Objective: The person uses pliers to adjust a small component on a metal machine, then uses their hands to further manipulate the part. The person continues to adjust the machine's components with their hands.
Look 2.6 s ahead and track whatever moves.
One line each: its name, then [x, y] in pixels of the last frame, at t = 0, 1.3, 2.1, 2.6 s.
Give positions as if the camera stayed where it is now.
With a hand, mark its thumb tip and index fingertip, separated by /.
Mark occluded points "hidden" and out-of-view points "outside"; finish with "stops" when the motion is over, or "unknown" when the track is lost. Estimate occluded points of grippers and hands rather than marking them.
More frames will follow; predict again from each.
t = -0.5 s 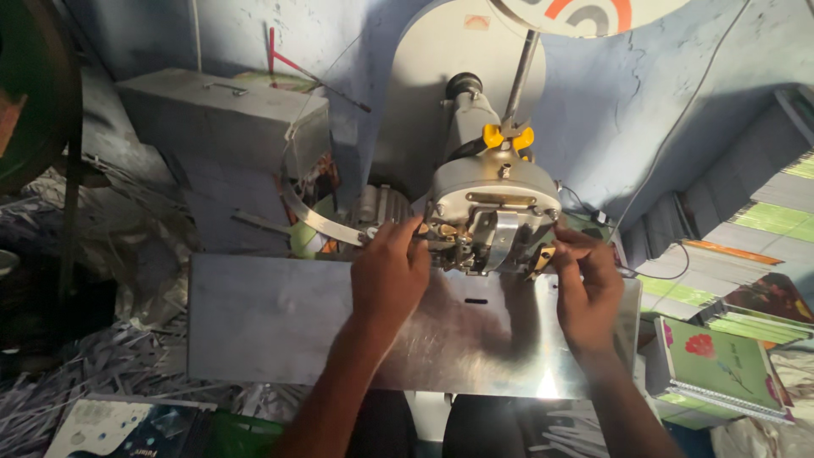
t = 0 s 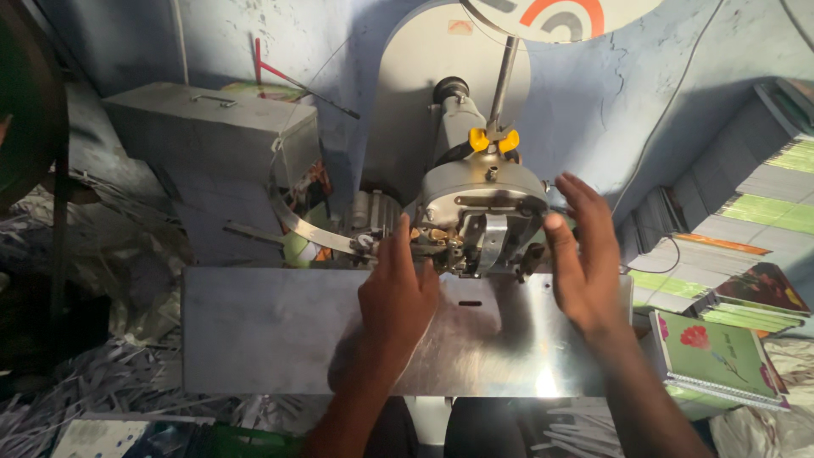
left hand: [430, 264]/[402, 217] [432, 269]/[412, 243] [435, 275]/[416, 248] [370, 318]/[363, 297]
right hand: [553, 219]/[563, 182] [543, 258]/[547, 218] [544, 273]/[542, 269] [542, 272]/[541, 271]

